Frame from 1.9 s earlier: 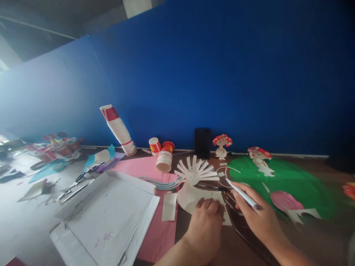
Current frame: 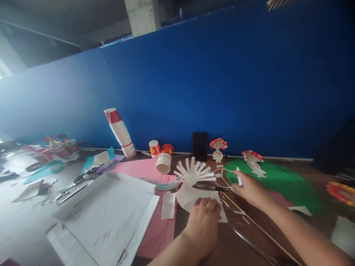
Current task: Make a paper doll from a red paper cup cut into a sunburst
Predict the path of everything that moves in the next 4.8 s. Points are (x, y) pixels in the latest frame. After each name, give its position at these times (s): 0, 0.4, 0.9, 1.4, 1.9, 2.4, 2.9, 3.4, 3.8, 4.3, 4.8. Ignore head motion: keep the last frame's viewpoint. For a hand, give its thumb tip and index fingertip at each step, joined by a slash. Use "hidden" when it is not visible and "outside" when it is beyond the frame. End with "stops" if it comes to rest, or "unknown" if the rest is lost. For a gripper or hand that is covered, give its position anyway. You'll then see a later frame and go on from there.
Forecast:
white marker pen: (240, 178) (239, 176) (245, 191) (246, 201) (247, 201) (246, 202) (242, 207) (236, 215) stops
left hand: (218, 219)/(222, 210) (219, 217)/(221, 210) (219, 217)/(222, 209) (218, 219)/(221, 211) (216, 215)/(223, 208) (209, 209)/(215, 207) (208, 212)/(211, 213) (210, 218)/(214, 215) (213, 221)/(214, 215) (214, 222)/(214, 215) (215, 224)/(214, 218)
right hand: (234, 182)/(231, 171) (232, 180)/(230, 170) (238, 187)/(233, 182) (239, 199)/(232, 191) (239, 199)/(232, 191) (240, 202)/(233, 192) (237, 211)/(227, 198) (230, 217)/(218, 205) stops

